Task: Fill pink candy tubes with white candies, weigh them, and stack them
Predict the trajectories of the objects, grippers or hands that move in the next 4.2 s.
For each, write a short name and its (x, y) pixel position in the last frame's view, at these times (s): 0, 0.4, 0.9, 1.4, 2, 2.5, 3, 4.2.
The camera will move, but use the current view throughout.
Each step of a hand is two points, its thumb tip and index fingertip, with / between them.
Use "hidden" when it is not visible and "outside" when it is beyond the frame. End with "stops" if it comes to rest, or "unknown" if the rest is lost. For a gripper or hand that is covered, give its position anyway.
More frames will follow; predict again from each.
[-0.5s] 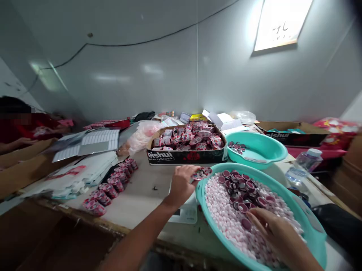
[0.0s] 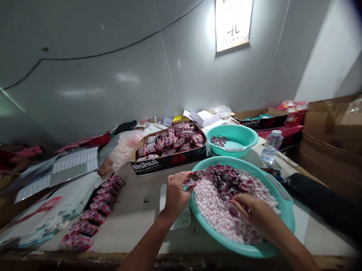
pink patterned candy tube: (193, 179) (184, 189) (164, 191) (163, 191) (165, 190) (165, 190) (164, 191) (193, 257)
round maroon tube cap: hidden hidden hidden hidden hidden hidden (236, 204) (208, 252)
left hand: (194, 184)/(193, 174) (185, 194)/(178, 183) (168, 195)/(163, 188) (166, 195)/(161, 186) (147, 197)/(151, 190) (150, 198)/(155, 192) (168, 197)/(162, 190) (192, 260)/(198, 237)
right hand: (234, 201)/(233, 207) (234, 207)/(233, 209) (236, 209)/(231, 209) (237, 209)/(231, 211) (237, 206)/(236, 210) (236, 205)/(235, 210) (237, 202)/(237, 205) (205, 248)/(196, 217)

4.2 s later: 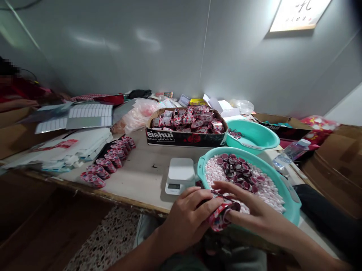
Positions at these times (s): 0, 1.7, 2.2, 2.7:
pink patterned candy tube: (221, 215) (136, 144) (137, 143) (143, 133)
left hand: (216, 216)/(224, 202) (132, 147)/(137, 141) (137, 148)/(138, 140) (179, 144)/(181, 142)

